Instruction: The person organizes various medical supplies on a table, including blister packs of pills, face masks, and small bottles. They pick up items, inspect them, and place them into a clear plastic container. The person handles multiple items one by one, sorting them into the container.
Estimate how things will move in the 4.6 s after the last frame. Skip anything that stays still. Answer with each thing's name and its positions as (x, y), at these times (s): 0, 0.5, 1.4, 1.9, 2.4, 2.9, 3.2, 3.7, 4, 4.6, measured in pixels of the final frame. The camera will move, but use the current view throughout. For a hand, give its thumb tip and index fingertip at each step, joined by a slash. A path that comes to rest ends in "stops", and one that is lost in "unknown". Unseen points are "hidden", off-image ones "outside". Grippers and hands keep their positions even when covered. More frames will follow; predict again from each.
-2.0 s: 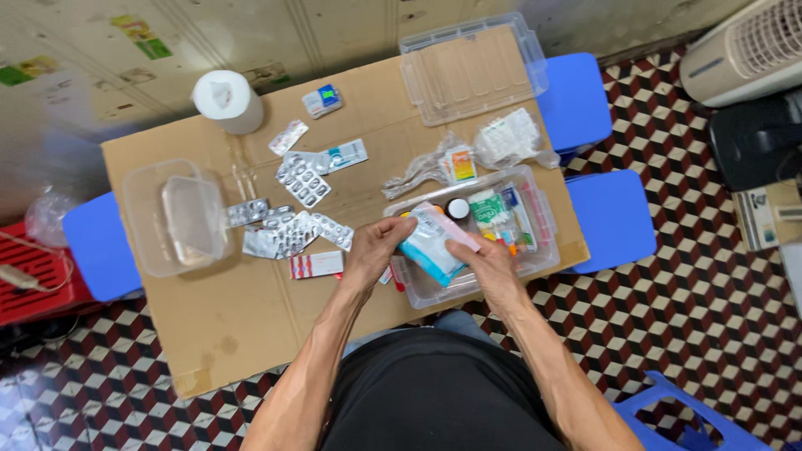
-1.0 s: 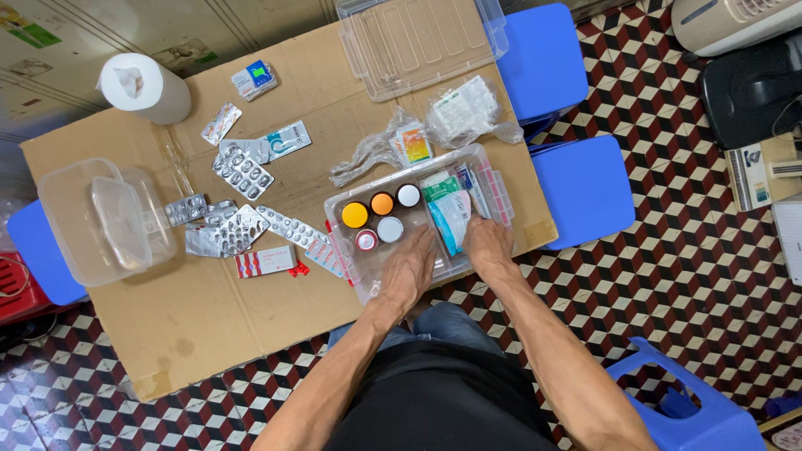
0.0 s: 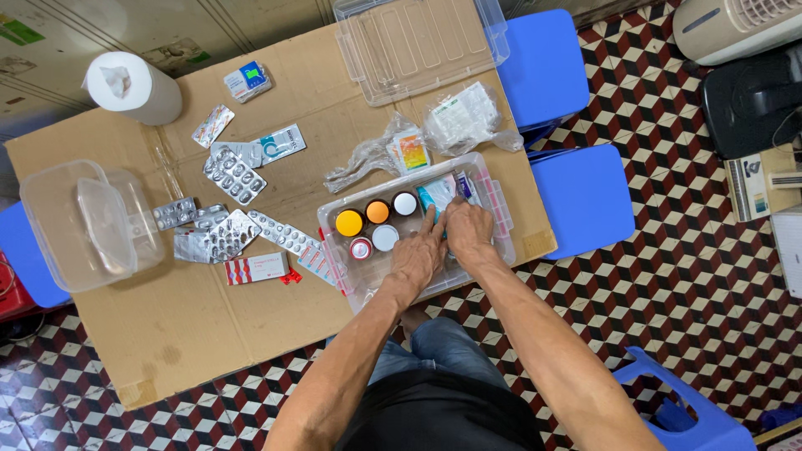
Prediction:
blue, white and pink packet: (439, 197) (447, 202) (440, 203) (441, 201) (422, 198) stops
small yellow bottle: hidden (445, 235) (466, 248) (465, 255) (465, 262) (442, 241) stops
left hand: (445, 246)/(444, 212) (441, 228)/(441, 211) (438, 231)/(451, 211) (446, 237)/(455, 206) (457, 258)/(457, 232) (386, 297)/(386, 279) (384, 297)/(384, 278) (272, 310)/(278, 316) (241, 301)/(224, 278) (247, 287)/(236, 268)
right hand: (454, 214)/(458, 210) (453, 248)/(454, 236) (468, 261)/(477, 253) (461, 261)/(461, 249) (469, 250)/(474, 232) (413, 252)/(411, 242) (416, 250)/(414, 234) (385, 263)/(403, 270) (362, 291)/(371, 266) (349, 302)/(367, 280)

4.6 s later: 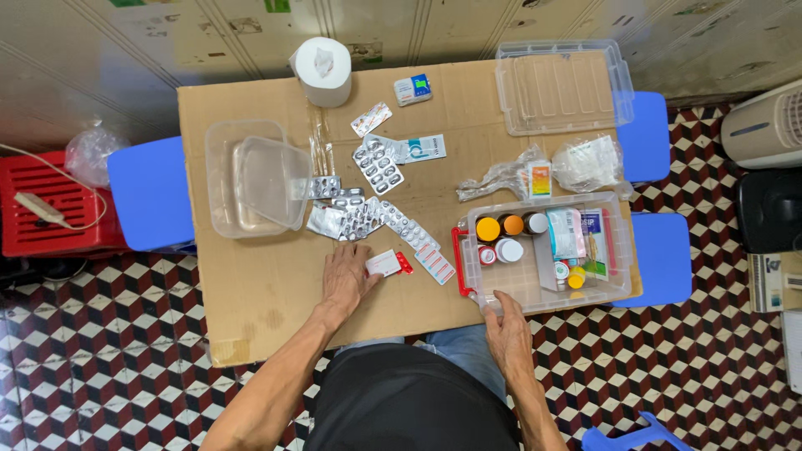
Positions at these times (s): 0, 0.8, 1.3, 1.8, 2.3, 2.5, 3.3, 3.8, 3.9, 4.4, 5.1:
clear plastic bag: (510, 177) (513, 169) (502, 161) (455, 169) (388, 186) (400, 173) (440, 166) (397, 234) (386, 227) (217, 203) (265, 198)
bunch of orange, yellow and white sachets: (540, 179) (528, 171) (529, 150) (486, 152) (413, 184) (404, 196) (364, 254) stops
left hand: (376, 274)/(370, 254) (517, 181)/(501, 155) (504, 160)/(496, 162) (455, 164)/(456, 163) (374, 155)/(391, 170) (364, 154)/(368, 150) (351, 203)/(351, 188) (381, 211)/(385, 204) (363, 211)/(370, 206) (229, 206)/(203, 188) (289, 211)/(247, 187)
right hand: (486, 307)/(497, 290) (543, 238)/(538, 237) (558, 193)/(557, 188) (481, 174)/(479, 169) (414, 177)/(418, 176) (413, 170)/(419, 172) (488, 163)/(486, 168) (418, 257)/(408, 251) (422, 247)/(410, 242) (384, 255)/(382, 242) (429, 276)/(423, 269)

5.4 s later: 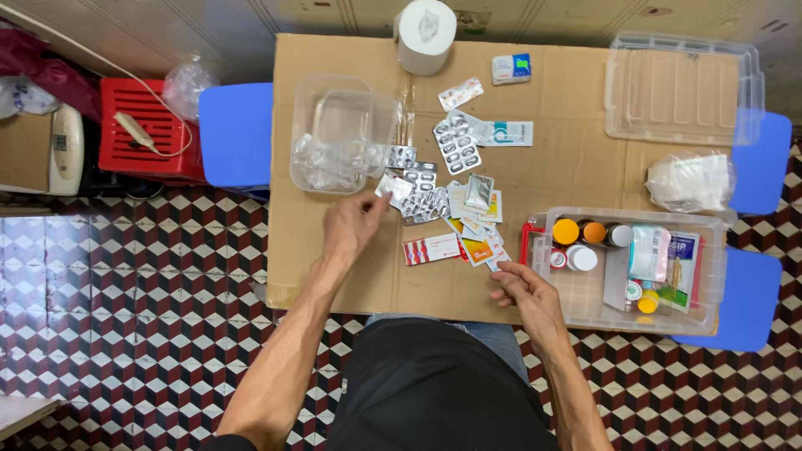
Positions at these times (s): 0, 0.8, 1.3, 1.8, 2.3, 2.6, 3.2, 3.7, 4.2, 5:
red and white medicine box: (431, 249) (431, 249) (431, 249) (431, 249) (431, 249) (440, 249) (480, 239) (492, 249) (478, 251) (472, 254)
blister pack of brown capsules: (427, 205) (419, 210) (434, 208) (421, 212) (379, 230) stops
left hand: (386, 203)/(379, 208) (417, 230)/(400, 202) (403, 208)/(445, 220) (399, 214)/(420, 221) (367, 215)/(357, 219) (429, 270)/(431, 239) (453, 244)/(480, 244) (459, 246)/(488, 251) (442, 229)/(472, 249) (439, 234)/(465, 250)
right hand: (506, 278)/(497, 268) (513, 305)/(506, 293) (493, 290)/(484, 278) (496, 294)/(487, 282) (501, 300)/(493, 289) (500, 300)/(494, 291) (508, 258)/(501, 245) (526, 253)/(523, 230) (517, 259)/(516, 243) (511, 265)/(508, 248)

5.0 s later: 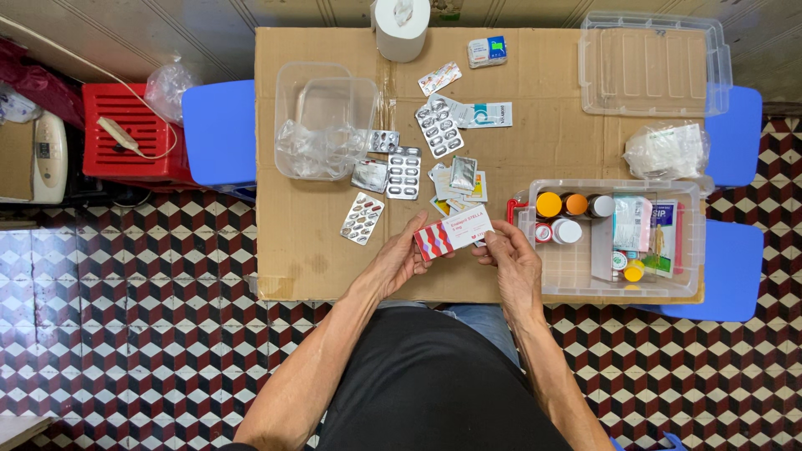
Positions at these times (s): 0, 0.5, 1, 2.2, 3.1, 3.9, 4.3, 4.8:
red and white medicine box: (454, 232) (409, 223) (411, 216) (399, 232) stops
silver blister pack with purple-printed back: (402, 173) (402, 173) (402, 173) (402, 173) (402, 173) (393, 165) (386, 168) (392, 175)
left hand: (420, 212)/(447, 229) (415, 242)/(389, 215) (418, 238)/(399, 213) (420, 321)/(431, 344) (455, 224)/(435, 184) (410, 187)/(377, 154) (381, 179)/(376, 166) (378, 183)/(377, 174)
right hand: (490, 237)/(488, 223) (479, 261)/(480, 247) (512, 290)/(509, 280) (569, 270)/(563, 264) (510, 256)/(507, 229) (477, 228)/(483, 206) (456, 192)/(458, 181) (429, 154)/(442, 124)

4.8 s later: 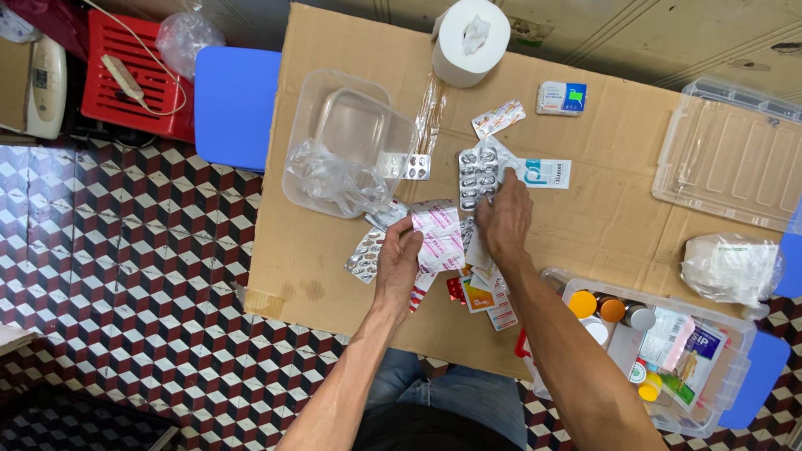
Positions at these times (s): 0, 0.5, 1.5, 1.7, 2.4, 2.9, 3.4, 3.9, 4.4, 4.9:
silver blister pack with purple-printed back: (437, 237) (465, 251) (531, 339) (534, 358) (539, 365) (529, 392) (588, 357) (559, 337) (562, 357) (562, 351)
left hand: (419, 236)/(419, 220) (442, 253)/(446, 227) (492, 339)/(490, 315) (504, 351)/(496, 317) (511, 347)/(505, 316) (511, 363)/(511, 353) (557, 382)/(554, 351) (525, 385)/(523, 355) (595, 360)/(607, 343) (584, 343)/(594, 338)
right hand: (482, 200)/(508, 169) (474, 234)/(464, 226) (566, 363)/(555, 340) (570, 383)/(561, 359) (573, 394)/(563, 367) (563, 419)/(551, 396) (614, 368)/(618, 352) (584, 349)/(586, 335) (580, 355)/(579, 340) (575, 357)/(570, 338)

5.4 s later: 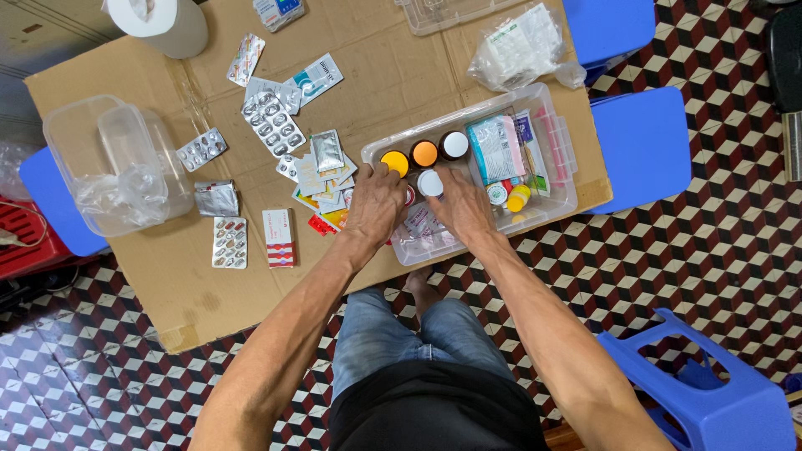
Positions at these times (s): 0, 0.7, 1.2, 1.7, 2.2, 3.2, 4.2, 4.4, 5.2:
silver blister pack with purple-printed back: (424, 229) (416, 221) (406, 228) (406, 228) (445, 213) (427, 223) stops
bottle with wide white cap: (430, 183) (423, 184) (426, 184) (444, 175) (444, 175) (444, 175) (437, 186) (438, 186) (415, 186)
left hand: (401, 208)/(399, 194) (375, 232)/(368, 206) (331, 297)/(321, 273) (391, 233)/(385, 211) (431, 205)/(422, 193) (317, 294)/(313, 278) (421, 279)/(424, 260) (438, 275)/(440, 257) (277, 191)/(262, 185)
right hand: (430, 199)/(436, 168) (419, 228)/(419, 212) (424, 206)/(427, 197) (442, 188)/(455, 164) (468, 195)/(474, 169) (449, 201)/(463, 179) (434, 201)/(444, 178) (433, 200)/(444, 180) (402, 230)/(412, 205)

